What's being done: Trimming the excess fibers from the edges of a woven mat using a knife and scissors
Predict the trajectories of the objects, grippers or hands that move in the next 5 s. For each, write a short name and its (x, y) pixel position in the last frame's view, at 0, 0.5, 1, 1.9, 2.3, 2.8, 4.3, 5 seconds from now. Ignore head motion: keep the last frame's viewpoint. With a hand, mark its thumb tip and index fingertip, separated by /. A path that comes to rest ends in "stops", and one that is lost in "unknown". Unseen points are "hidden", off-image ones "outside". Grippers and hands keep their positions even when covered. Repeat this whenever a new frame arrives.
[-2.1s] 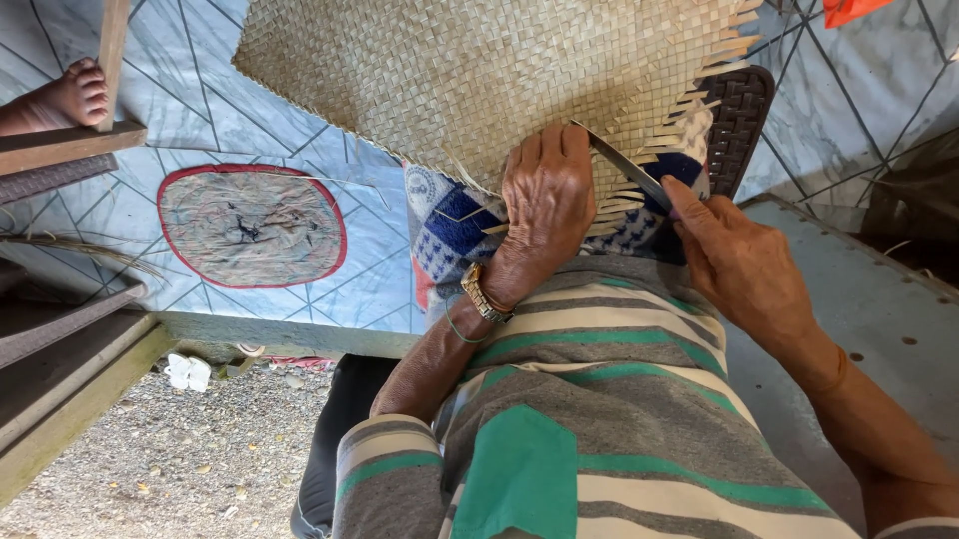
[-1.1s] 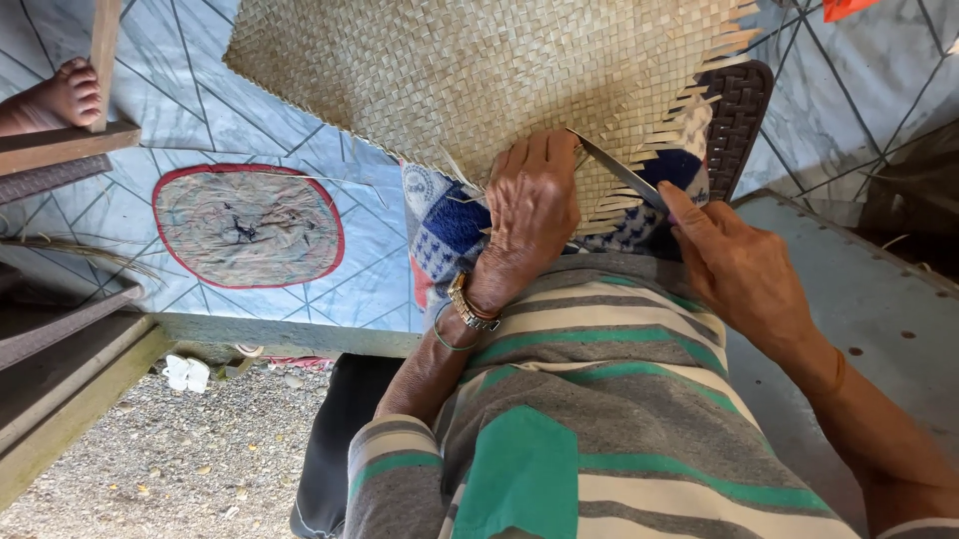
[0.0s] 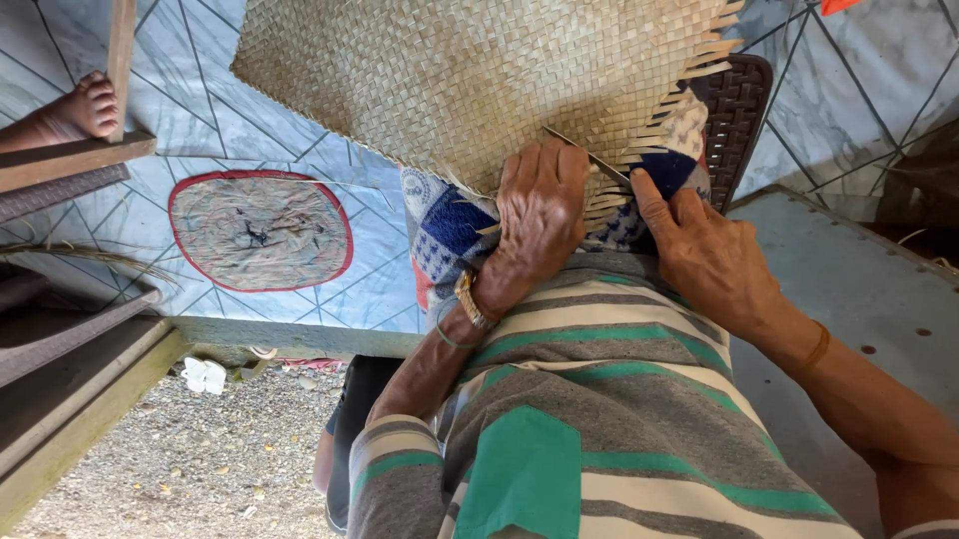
woven straw mat: (479, 67) (535, 29) stops
purple-handled knife: (614, 174) (854, 53) (815, 43) outside outside outside hidden outside
orange drawstring bag: (839, 6) (839, 6) (839, 6) outside outside outside outside outside
bunch of trimmed fibers: hidden (569, 69) outside outside (781, 19) hidden hidden hidden
left hand: (575, 158)/(578, 163) (579, 88)/(586, 87) outside outside outside outside outside unknown
right hand: (671, 214)/(629, 166) (804, 117)/(827, 76) (800, 93)/(820, 52) outside outside outside unknown

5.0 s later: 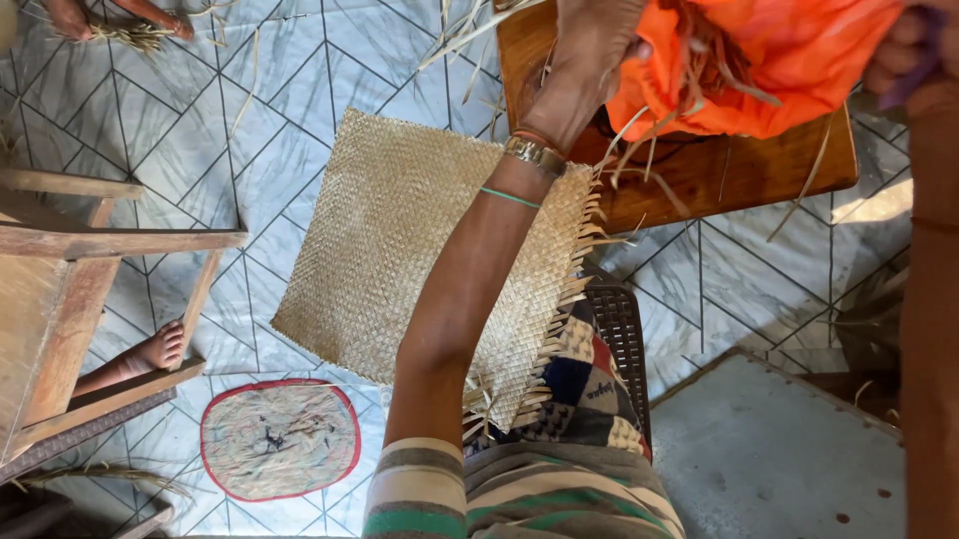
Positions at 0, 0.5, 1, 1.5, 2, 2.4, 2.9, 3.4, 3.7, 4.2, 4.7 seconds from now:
purple-handled knife: (917, 63) (928, 57) (908, 60) (883, 51) (867, 40) (886, 18) outside outside outside outside outside
orange drawstring bag: (757, 60) (761, 54) (721, 70) (714, 66) (701, 74) (706, 70) (710, 50) (693, 58) (689, 60) (689, 45) (771, 12)
right hand: (953, 6)/(956, 24) outside outside/(904, 9) outside (851, 4)/(853, 7) (857, 11)/(856, 22) (875, 10)/(879, 32) (847, 3)/(851, 23) (842, 8)/(844, 23) (827, 26)/(837, 39) outside

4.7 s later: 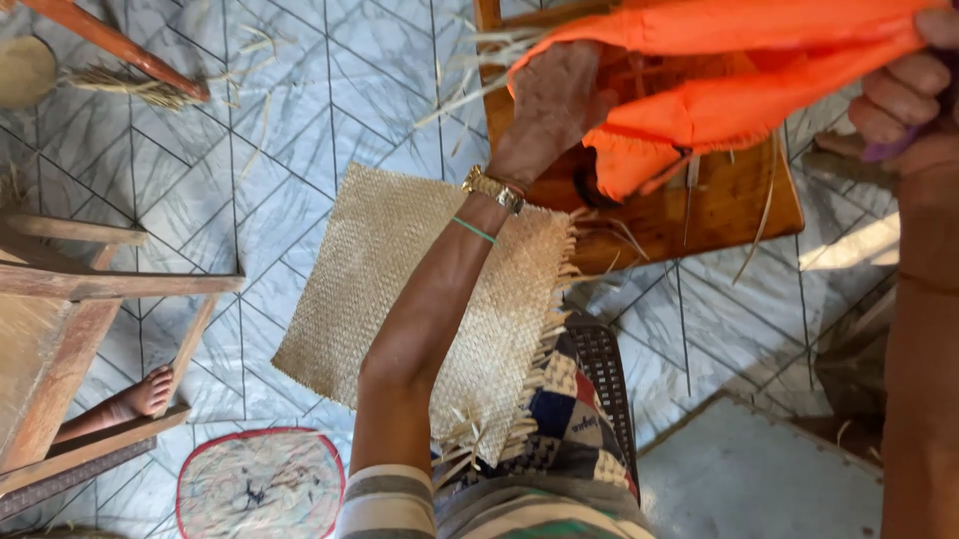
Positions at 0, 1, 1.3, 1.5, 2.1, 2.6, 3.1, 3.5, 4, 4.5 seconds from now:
woven straw mat: (423, 307) (423, 307) (423, 307) (423, 307) (398, 256) (424, 253) (429, 265) (436, 266) (441, 264) (422, 262)
purple-handled knife: (896, 145) (788, 197) (758, 211) (739, 220) (409, 368) (429, 384) (454, 406) (457, 425) (453, 426) (447, 420)
orange drawstring bag: (719, 82) (639, 122) (551, 189) stops
left hand: (605, 89)/(591, 65) (636, 200)/(620, 174) (577, 270)/(563, 233) (512, 324)/(511, 300) (344, 417)/(328, 416) (414, 377)/(392, 373) (395, 382)/(378, 377) (413, 380)/(390, 370) (418, 373)/(393, 356) (431, 364)/(405, 349)
right hand: (931, 23)/(943, 50) (857, 112)/(847, 122) (787, 181)/(798, 222) (710, 228)/(716, 244) (419, 398)/(422, 385) (445, 413)/(441, 387) (475, 428)/(475, 422) (469, 435)/(469, 439) (463, 437)/(463, 439) (457, 433)/(455, 430)

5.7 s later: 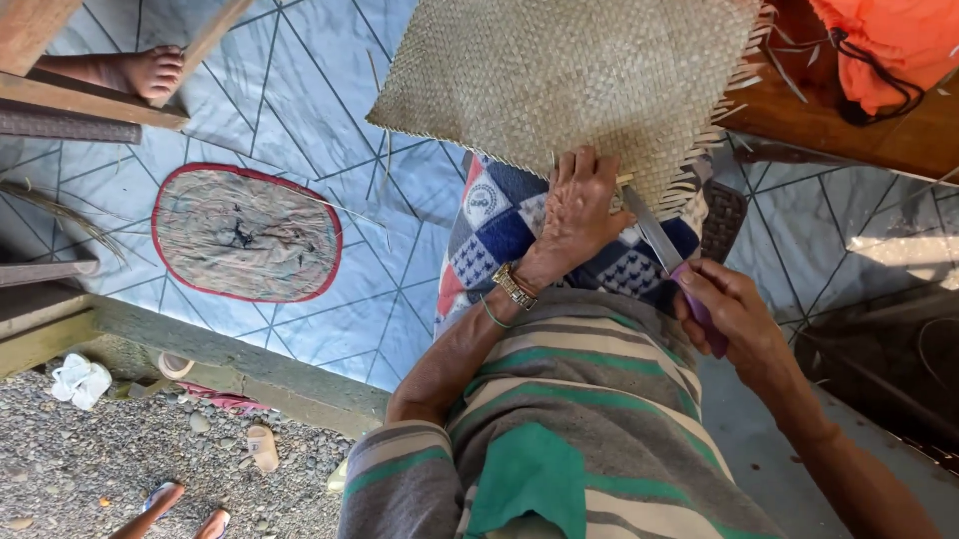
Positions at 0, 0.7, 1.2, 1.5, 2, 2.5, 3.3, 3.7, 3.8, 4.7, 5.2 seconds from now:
woven straw mat: (577, 67) (570, 86) (569, 86) (567, 89) (567, 93) (571, 94) (573, 97) (569, 99) stops
purple-handled knife: (670, 258) (684, 264) (685, 196) (684, 197) (685, 200) (682, 204) (684, 208) (685, 213) (685, 214) (685, 218) (689, 221)
left hand: (635, 216)/(612, 172) (622, 183)/(605, 188) (616, 180)/(612, 176) (615, 177)/(613, 176) (617, 177)/(615, 180) (616, 180)/(616, 181) (614, 183)/(612, 186) (613, 186)/(612, 186) (613, 186)/(612, 187) (610, 190)/(611, 186) (610, 194)/(610, 192)
right hand: (691, 275)/(674, 283) (706, 298)/(702, 280) (721, 224)/(717, 194) (719, 223)/(714, 194) (719, 227)/(714, 196) (719, 231)/(707, 203) (719, 237)/(712, 208) (726, 242)/(717, 217) (722, 243)/(716, 219) (722, 246)/(717, 216) (728, 247)/(724, 221)

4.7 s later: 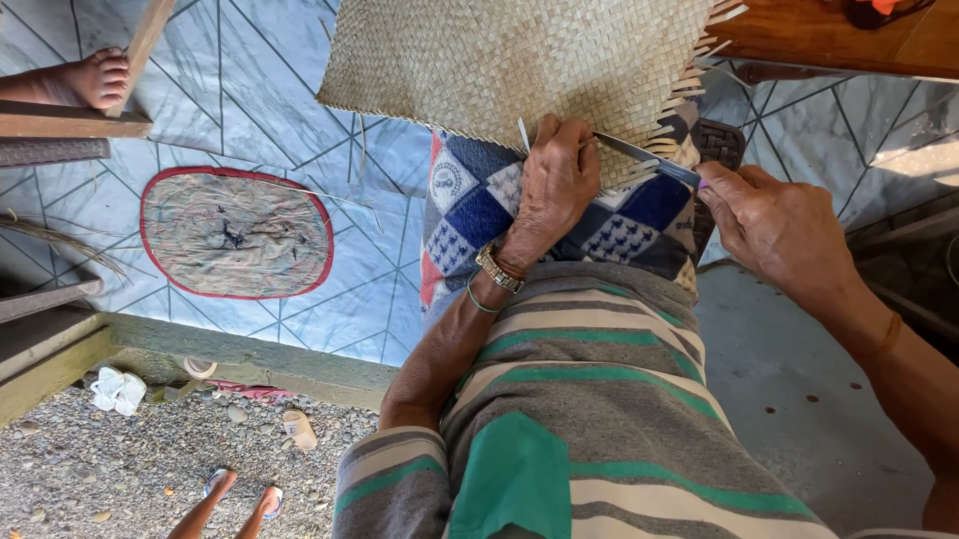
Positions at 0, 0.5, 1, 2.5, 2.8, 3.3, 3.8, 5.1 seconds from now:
purple-handled knife: (671, 169) (677, 172) (672, 176) (679, 183) (691, 190) (676, 198) (675, 201) (661, 176)
right hand: (716, 195)/(707, 162) (723, 194)/(715, 166) (719, 201)/(712, 173) (716, 214)/(712, 185) (727, 220)/(722, 190) (709, 233)/(699, 208) (718, 235)/(709, 204) (709, 211)/(703, 179)

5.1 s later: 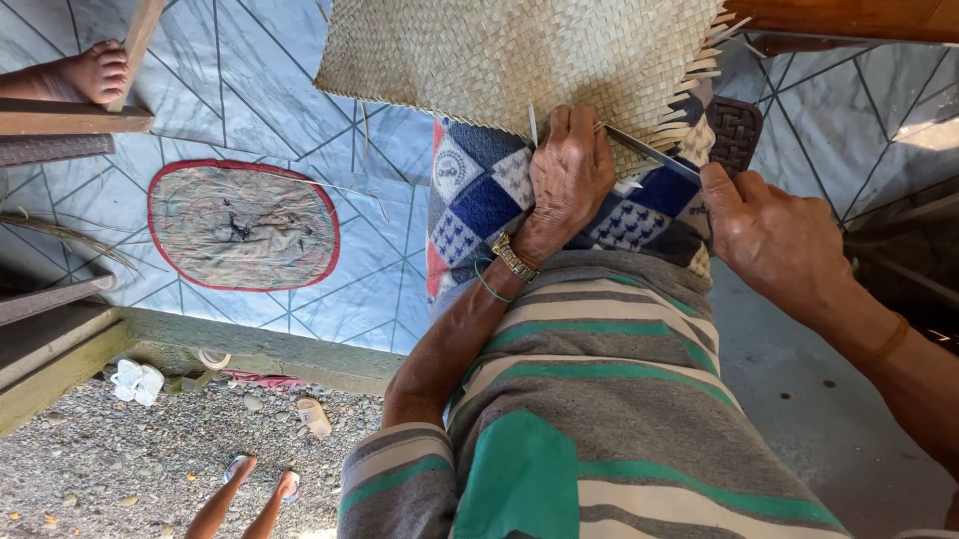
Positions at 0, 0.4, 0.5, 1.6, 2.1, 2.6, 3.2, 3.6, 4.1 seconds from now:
woven straw mat: (524, 52) (528, 49) (528, 49) (520, 50) outside (529, 1) (534, 26) (588, 31) (588, 31)
purple-handled knife: (671, 163) (668, 163) (672, 165) (672, 170) (680, 172) (669, 172) (680, 185) (861, 150) outside
bunch of trimmed fibers: (535, 124) (544, 130) (546, 128) (547, 129) (554, 150) (545, 168) (550, 183) (712, 52) outside
left hand: (598, 134)/(593, 125) (589, 135)/(588, 123) (585, 142)/(589, 125) (589, 140)/(586, 145) (579, 149)/(579, 149) (595, 188)/(596, 172) (577, 192)/(576, 191) (735, 50)/(730, 62) outside
right hand: (722, 199)/(716, 165) (717, 201)/(706, 157) (716, 198)/(710, 161) (723, 204)/(717, 173) (740, 230)/(734, 182) (723, 231)/(716, 177) (724, 227)/(717, 185) (876, 204)/(865, 190) outside

